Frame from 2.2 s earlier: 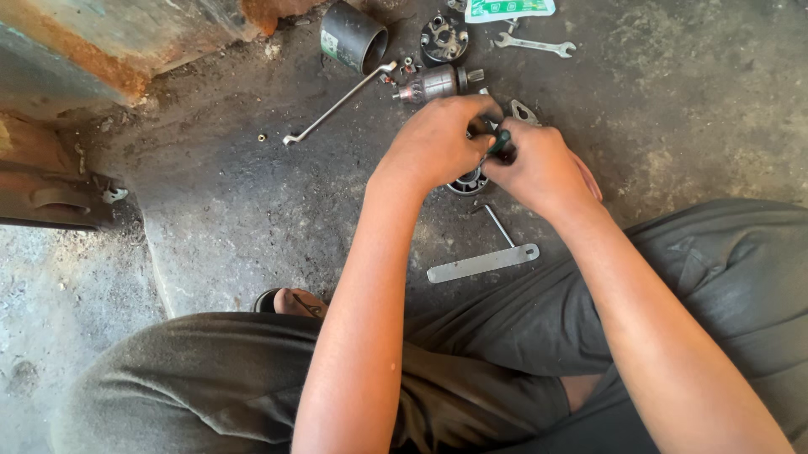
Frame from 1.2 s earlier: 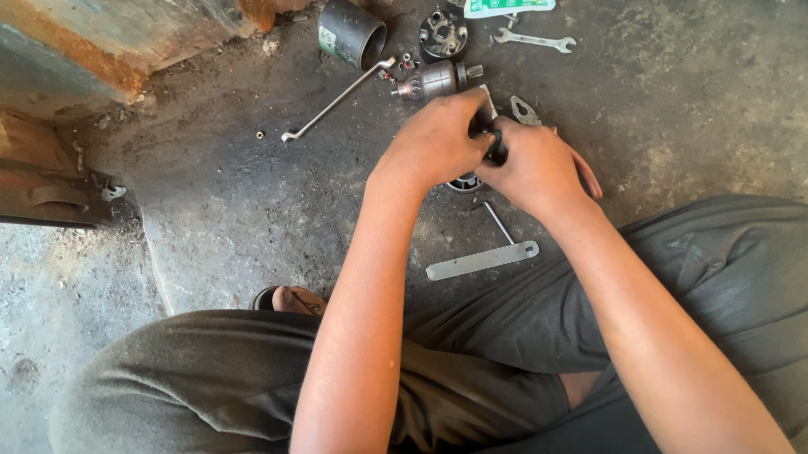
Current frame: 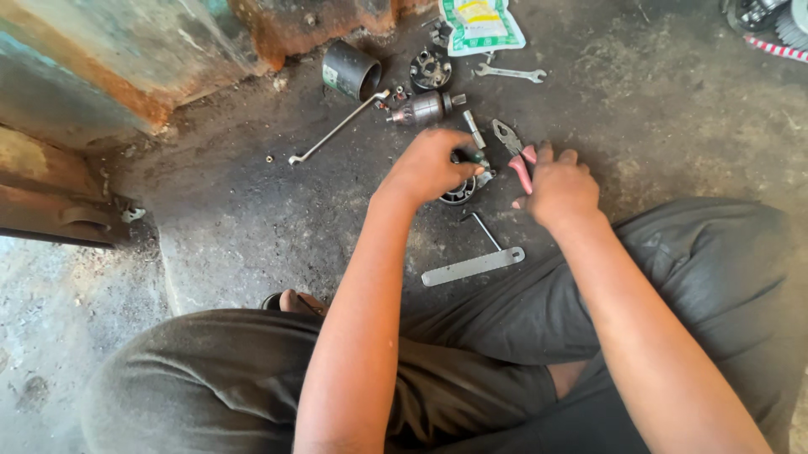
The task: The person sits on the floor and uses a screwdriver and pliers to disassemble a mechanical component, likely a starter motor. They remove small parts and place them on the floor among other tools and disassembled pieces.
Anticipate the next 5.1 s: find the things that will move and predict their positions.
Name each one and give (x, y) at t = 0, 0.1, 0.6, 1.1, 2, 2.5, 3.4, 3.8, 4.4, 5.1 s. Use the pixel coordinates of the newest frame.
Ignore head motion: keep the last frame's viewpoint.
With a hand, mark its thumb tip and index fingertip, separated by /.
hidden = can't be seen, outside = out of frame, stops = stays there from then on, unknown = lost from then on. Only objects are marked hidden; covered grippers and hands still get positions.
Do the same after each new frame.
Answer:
green-handled screwdriver: (470, 156) (470, 157) (465, 173) (474, 180) (467, 154) (475, 144) (479, 149) (477, 149) (465, 136) (429, 100)
pink-handled pliers: (520, 159) (523, 159) (520, 168) (520, 157) (594, 169) (580, 155) (531, 161) (545, 144) (593, 142) (567, 129)
left hand: (479, 173)/(474, 152) (476, 173)/(468, 149) (475, 178)/(462, 155) (492, 191)/(481, 180) (480, 162)/(467, 152) (490, 154)/(476, 148) (500, 159)/(486, 155) (494, 159)/(485, 156) (485, 144)/(467, 140) (435, 110)/(422, 104)
right hand: (517, 208)/(547, 148) (523, 206)/(548, 156) (529, 170)/(522, 130) (526, 186)/(515, 117) (561, 186)/(581, 109) (555, 178)/(572, 102) (523, 188)/(524, 122) (529, 168)/(545, 97) (568, 163)/(590, 89) (556, 158)/(567, 93)

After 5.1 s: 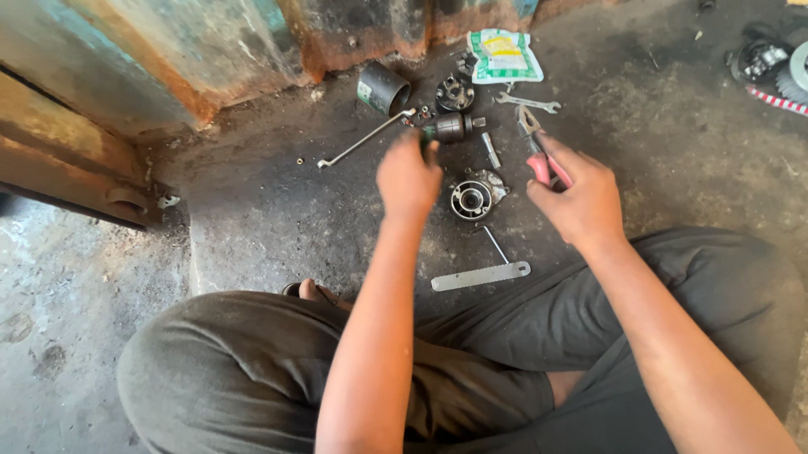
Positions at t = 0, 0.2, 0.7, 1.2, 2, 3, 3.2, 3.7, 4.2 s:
green-handled screwdriver: (428, 136) (376, 113) (257, 59) (329, 46) (357, 55) (490, 125) (523, 193) (540, 180) (523, 175)
pink-handled pliers: (539, 156) (557, 146) (606, 134) (617, 144) (553, 150) (541, 148) (541, 136) stops
round silver motor end housing: (473, 198) (473, 198) (473, 198) (473, 198) (473, 198) (473, 198) (482, 198) (498, 198) (475, 230)
left hand: (432, 145)/(421, 140) (377, 112)/(373, 110) (235, 39)/(231, 17) (310, 29)/(322, 8) (346, 41)/(356, 35) (496, 134)/(487, 135) (535, 166)/(516, 170) (497, 200)/(477, 196) (465, 250)/(444, 230)
right hand: (533, 187)/(542, 134) (545, 168)/(559, 120) (604, 155)/(610, 111) (618, 171)/(622, 136) (548, 208)/(572, 149) (521, 193)/(542, 151) (535, 185)/(539, 156) (531, 194)/(536, 161) (530, 195)/(527, 173)

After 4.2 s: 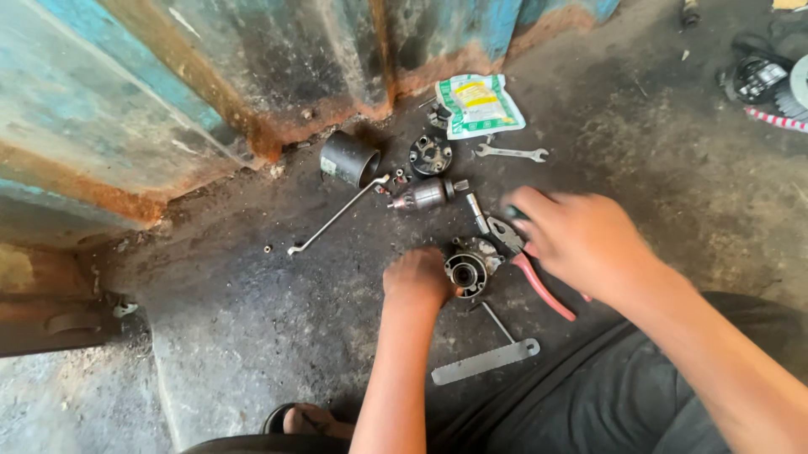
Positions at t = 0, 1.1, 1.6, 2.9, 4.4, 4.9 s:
green-handled screwdriver: (515, 213) (498, 195) (487, 205) (501, 187) (500, 193) (488, 200)
round silver motor end housing: (467, 271) (467, 245) (470, 245) (459, 245) (470, 242) (467, 242)
left hand: (459, 290)/(433, 265) (428, 235)/(427, 232) (459, 233)/(442, 231) (417, 233)/(420, 229) (469, 267)/(441, 216) (460, 265)/(437, 223)
right hand: (526, 237)/(520, 211) (493, 205)/(495, 180) (480, 217)/(484, 189) (499, 191)/(500, 158) (492, 193)/(506, 160) (477, 206)/(491, 172)

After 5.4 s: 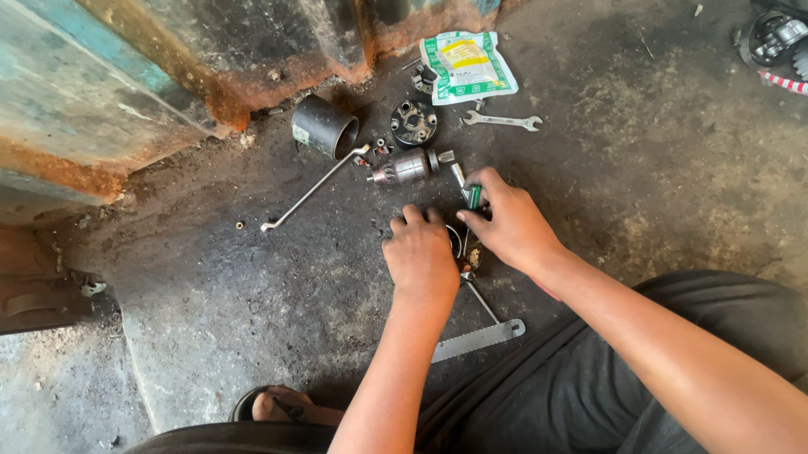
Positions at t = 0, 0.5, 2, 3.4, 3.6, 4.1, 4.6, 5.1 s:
green-handled screwdriver: (471, 212) (475, 206) (476, 205) (474, 206) (474, 208) (478, 213) (480, 235) (479, 224)
left hand: (450, 266)/(427, 226) (449, 263)/(428, 228) (443, 256)/(427, 223) (454, 262)/(429, 223) (450, 262)/(429, 226) (447, 261)/(426, 223) (462, 260)/(417, 236) (432, 252)/(404, 221)
right hand: (462, 215)/(473, 183) (466, 210)/(476, 181) (467, 205)/(475, 177) (467, 207)/(474, 178) (466, 209)/(473, 182) (465, 222)/(490, 192) (475, 227)/(486, 221) (482, 231)/(482, 223)

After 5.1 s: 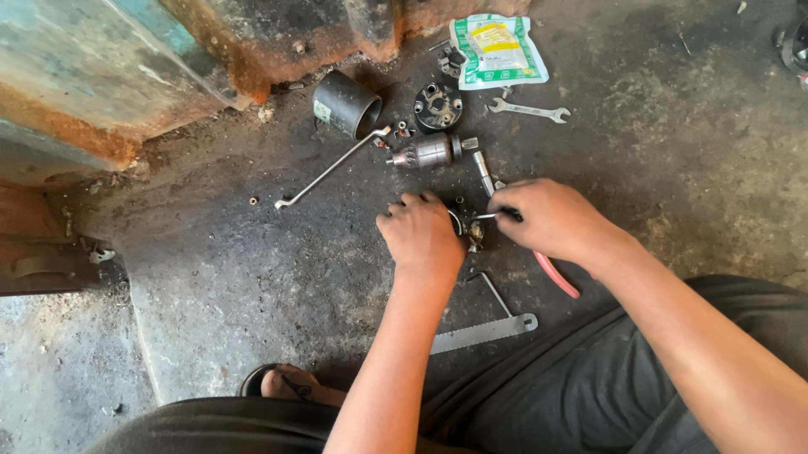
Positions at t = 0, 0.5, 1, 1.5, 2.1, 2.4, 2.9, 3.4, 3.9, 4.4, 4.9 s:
right hand: (500, 222)/(500, 214) (487, 235)/(494, 226) stops

